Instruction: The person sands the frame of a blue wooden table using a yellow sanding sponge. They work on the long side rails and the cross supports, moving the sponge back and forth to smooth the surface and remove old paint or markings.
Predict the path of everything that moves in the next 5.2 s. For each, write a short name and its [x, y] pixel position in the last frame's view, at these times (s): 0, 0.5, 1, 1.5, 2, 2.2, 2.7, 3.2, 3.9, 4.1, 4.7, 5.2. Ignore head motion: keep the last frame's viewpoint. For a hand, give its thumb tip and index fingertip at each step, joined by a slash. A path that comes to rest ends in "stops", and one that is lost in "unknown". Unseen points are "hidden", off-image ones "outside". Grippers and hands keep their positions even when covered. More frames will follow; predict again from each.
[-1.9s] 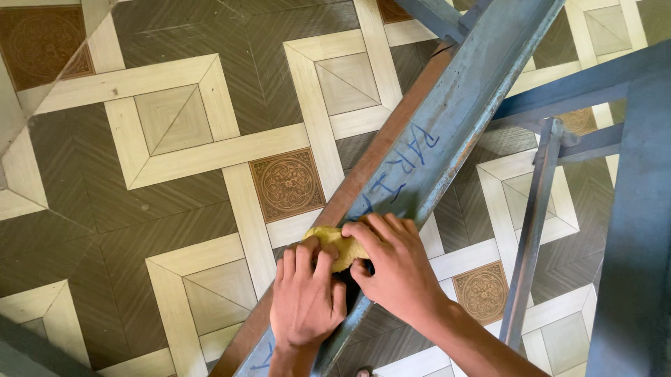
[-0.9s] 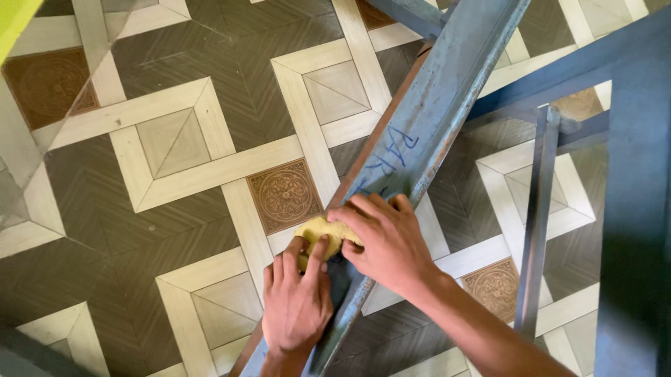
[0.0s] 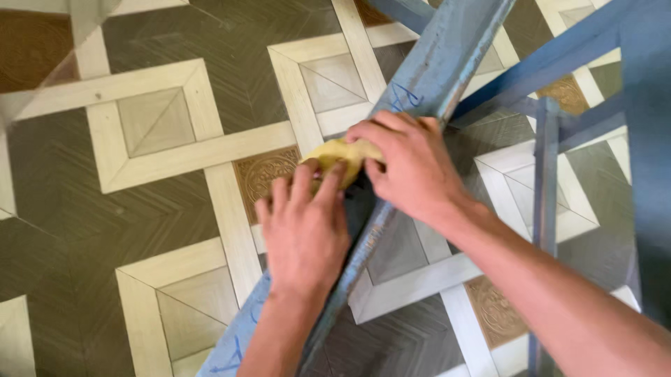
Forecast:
yellow sanding sponge: [339, 161] [375, 106] [361, 143] [412, 75] [406, 78] [388, 106] [414, 97] [386, 157] [431, 103] [412, 132] [297, 245] [379, 142]
left hand: [336, 198]/[338, 165] [362, 139]/[371, 109] [345, 175]/[356, 148] [398, 93]/[411, 69] [401, 101]/[408, 77] [377, 132]/[381, 112] [391, 137]/[409, 111] [372, 181]/[380, 158] [407, 121]/[427, 90] [386, 147]/[405, 122] [276, 271]/[288, 247] [362, 169]/[374, 138]
right hand: [368, 164]/[351, 142] [399, 111]/[387, 87] [384, 152]/[373, 129] [428, 81]/[419, 58] [429, 90]/[407, 59] [414, 115]/[391, 84] [444, 102]/[422, 68] [412, 175]/[389, 140] [450, 105]/[432, 79] [430, 140]/[419, 109] [329, 265]/[306, 223] [408, 150]/[389, 119]

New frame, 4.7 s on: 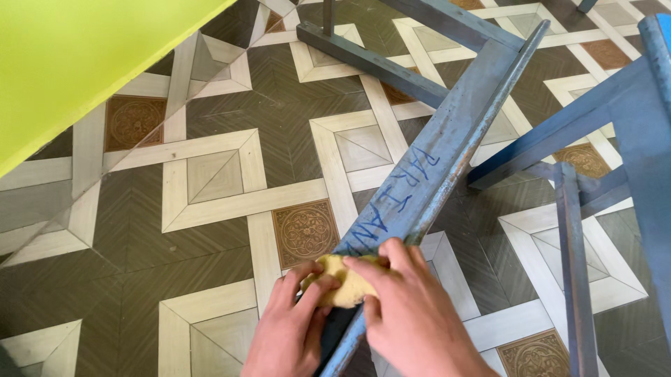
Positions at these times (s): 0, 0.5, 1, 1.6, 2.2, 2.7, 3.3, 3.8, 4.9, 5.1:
yellow sanding sponge: [344, 280] [411, 183] [434, 133] [423, 126] [426, 127] [426, 130] [418, 125] [420, 119] [468, 53] [466, 63]
left hand: [324, 309]/[336, 280] [399, 206]/[407, 178] [427, 154]/[434, 123] [423, 153]/[423, 124] [425, 153]/[415, 128] [425, 166]/[417, 130] [418, 166]/[417, 127] [417, 162]/[419, 125] [470, 79]/[468, 54] [472, 72]/[458, 61]
right hand: [377, 299]/[351, 259] [437, 189]/[417, 164] [459, 146]/[440, 118] [445, 135]/[427, 111] [447, 130]/[423, 110] [450, 130]/[428, 110] [442, 125]/[432, 105] [444, 120]/[437, 98] [487, 62]/[483, 41] [477, 81]/[475, 58]

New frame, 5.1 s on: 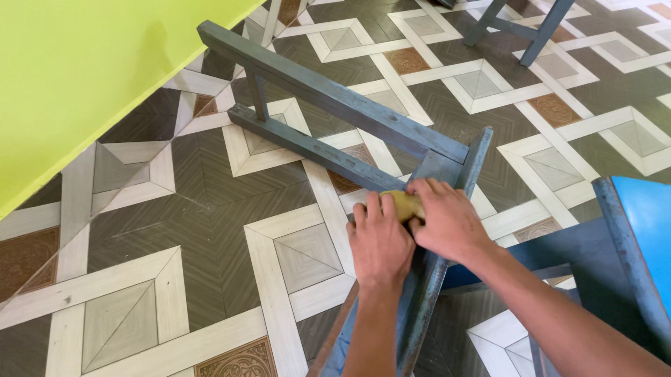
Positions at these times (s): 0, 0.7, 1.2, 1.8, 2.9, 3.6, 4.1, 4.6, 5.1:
yellow sanding sponge: [403, 205] [401, 193] [397, 241] [413, 189] [405, 210] [419, 183] [386, 242] [414, 202] [413, 190]
left hand: [408, 223]/[392, 208] [392, 226]/[396, 198] [381, 266]/[389, 240] [399, 205]/[414, 177] [398, 230]/[399, 206] [410, 199]/[414, 178] [383, 269]/[383, 239] [413, 223]/[412, 199] [407, 204]/[410, 184]
right hand: [417, 222]/[413, 194] [421, 208]/[416, 182] [420, 255]/[409, 224] [425, 208]/[420, 177] [421, 233]/[409, 194] [430, 201]/[421, 165] [410, 263]/[381, 218] [435, 217]/[416, 181] [428, 212]/[419, 182]

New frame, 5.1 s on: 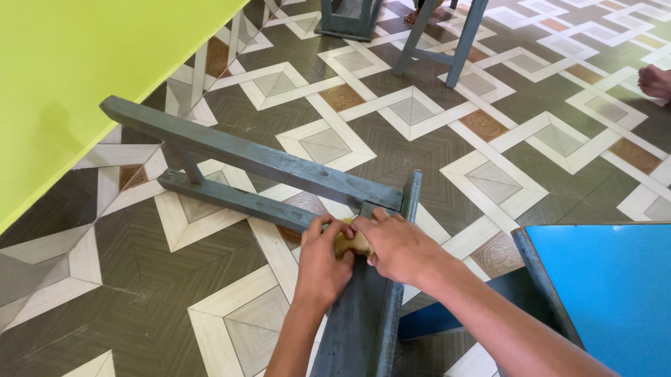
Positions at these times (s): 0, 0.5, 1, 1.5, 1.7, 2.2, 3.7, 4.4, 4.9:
yellow sanding sponge: [352, 239] [327, 329] [338, 275] [319, 324] [310, 344] [310, 306] outside outside outside
left hand: [349, 254]/[348, 233] [336, 350]/[318, 320] [336, 287]/[328, 281] [313, 340]/[310, 335] [304, 361]/[299, 349] [302, 324]/[295, 319] outside outside outside
right hand: [370, 261]/[357, 228] [348, 338]/[312, 312] [342, 272]/[325, 257] [323, 315]/[306, 297] [314, 341]/[299, 320] [315, 298]/[302, 279] outside outside outside/[290, 373]

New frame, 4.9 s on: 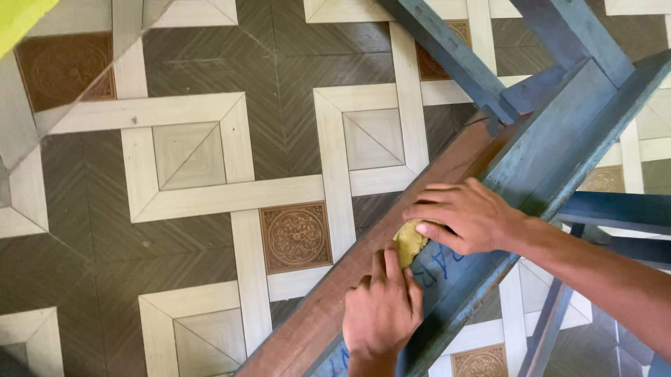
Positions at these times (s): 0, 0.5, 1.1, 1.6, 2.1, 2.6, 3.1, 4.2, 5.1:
yellow sanding sponge: [410, 241] [401, 255] [388, 266] [403, 255] [367, 278] outside outside hidden hidden
left hand: [410, 274]/[391, 249] [376, 290]/[359, 279] [386, 289]/[373, 309] [390, 291]/[378, 287] [395, 292]/[381, 282] [279, 376]/[290, 345] outside/[308, 364] outside outside/[295, 357]
right hand: [420, 229]/[411, 215] [417, 233]/[407, 224] [390, 266]/[388, 255] [413, 249]/[421, 247] [389, 267]/[386, 257] outside/[310, 361] outside/[310, 362] outside [307, 345]/[306, 332]

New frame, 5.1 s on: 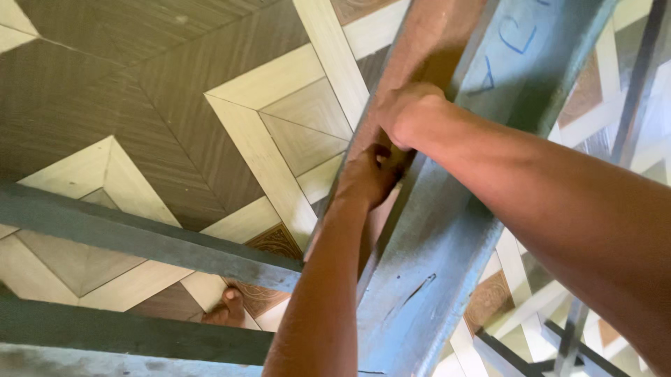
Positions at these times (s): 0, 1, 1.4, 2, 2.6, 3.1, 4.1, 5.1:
yellow sanding sponge: hidden hidden [386, 249] [430, 161] [477, 155] [458, 278] outside [500, 156]
left hand: [405, 167]/[387, 154] [429, 174]/[407, 162] [403, 233]/[382, 211] [424, 189]/[422, 165] [449, 198]/[447, 154] [420, 327]/[457, 281] [600, 5]/outside [456, 208]/[503, 164]
right hand: [398, 135]/[388, 128] [420, 144]/[415, 135] [389, 208]/[386, 199] [445, 144]/[434, 121] [498, 165]/[495, 132] [498, 314]/[495, 282] outside [515, 193]/[535, 139]

